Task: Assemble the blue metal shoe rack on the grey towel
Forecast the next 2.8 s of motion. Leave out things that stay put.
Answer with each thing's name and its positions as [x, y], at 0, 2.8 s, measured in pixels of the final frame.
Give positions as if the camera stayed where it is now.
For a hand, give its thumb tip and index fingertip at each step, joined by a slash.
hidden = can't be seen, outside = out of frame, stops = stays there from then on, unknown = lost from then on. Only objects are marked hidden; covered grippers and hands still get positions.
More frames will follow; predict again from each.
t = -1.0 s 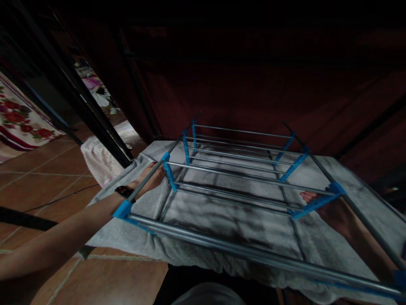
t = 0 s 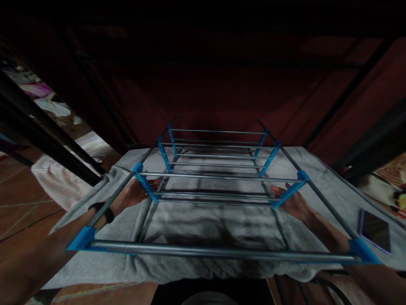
right hand: [284, 187]/[274, 190] [274, 215]/[273, 209]

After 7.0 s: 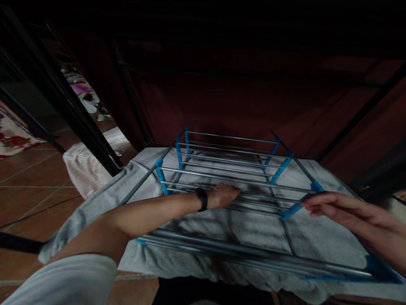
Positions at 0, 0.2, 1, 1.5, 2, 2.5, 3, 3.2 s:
left hand: [231, 198]/[238, 196] [233, 197]/[238, 194] [209, 199]/[214, 202] [173, 179]/[176, 183] [162, 166]/[171, 166] [156, 161]/[164, 159] unknown
right hand: [309, 209]/[293, 202] [254, 204]/[243, 193] [245, 197]/[243, 197] [245, 196]/[243, 197] [242, 197]/[229, 190] [223, 193]/[217, 191] [218, 193]/[216, 190] [218, 193]/[218, 192]

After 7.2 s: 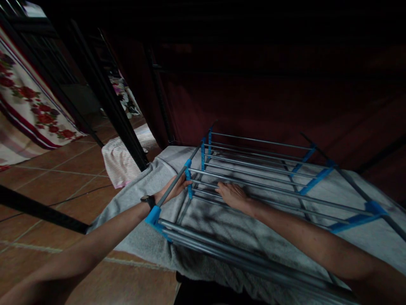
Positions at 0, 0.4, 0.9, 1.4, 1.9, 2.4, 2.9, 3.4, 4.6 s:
blue and silver metal shoe rack: [250, 193] [250, 194] [252, 195] [252, 194] [252, 193] [253, 195] [257, 202] [257, 206] [256, 207]
right hand: [217, 191]/[219, 191] [217, 190]/[219, 191] [225, 196]/[227, 192] [230, 194]/[233, 195] [230, 193]/[232, 195] [231, 207]/[226, 203] [243, 263]/[233, 252] [240, 260]/[236, 255] [242, 261]/[234, 248]

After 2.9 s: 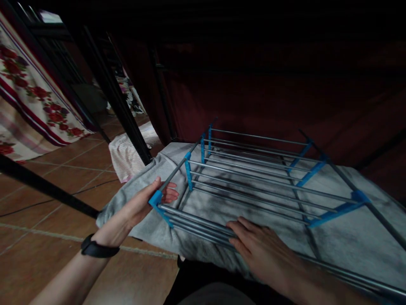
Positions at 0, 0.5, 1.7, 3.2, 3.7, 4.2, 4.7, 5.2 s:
blue and silver metal shoe rack: [247, 188] [247, 192] [247, 192] [265, 185] [267, 185] [255, 190] [248, 190] [248, 191]
right hand: [232, 238]/[225, 231] [230, 236]/[227, 234] [232, 238]/[226, 229] [258, 244]/[263, 239] [258, 245]/[263, 240] [258, 247]/[256, 233] [256, 246]/[254, 238] [257, 247]/[254, 239]

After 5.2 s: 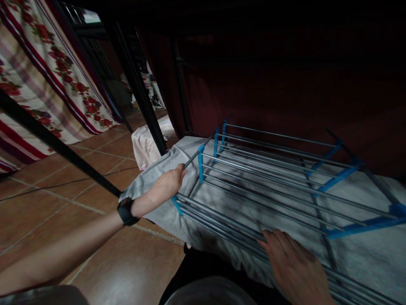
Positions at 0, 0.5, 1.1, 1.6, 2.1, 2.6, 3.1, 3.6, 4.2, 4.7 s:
blue and silver metal shoe rack: [261, 188] [262, 189] [263, 187] [269, 183] [272, 177] [276, 181] [274, 193] [268, 199] [264, 201] [265, 196]
left hand: [187, 172]/[186, 169] [187, 172]/[186, 165] [186, 169]/[189, 171] [189, 168]/[190, 171] [190, 167]/[186, 184] [190, 168]/[188, 177] [188, 172]/[187, 168] [189, 177]/[188, 171] [190, 178]/[188, 175] [185, 171]/[187, 169]
right hand: [266, 246]/[263, 238] [271, 252]/[266, 234] [282, 252]/[280, 246] [284, 250]/[280, 245] [285, 249]/[280, 242] [288, 248]/[279, 241] [287, 258]/[281, 239] [270, 244]/[280, 248] [269, 244]/[279, 246] [300, 261]/[304, 251]

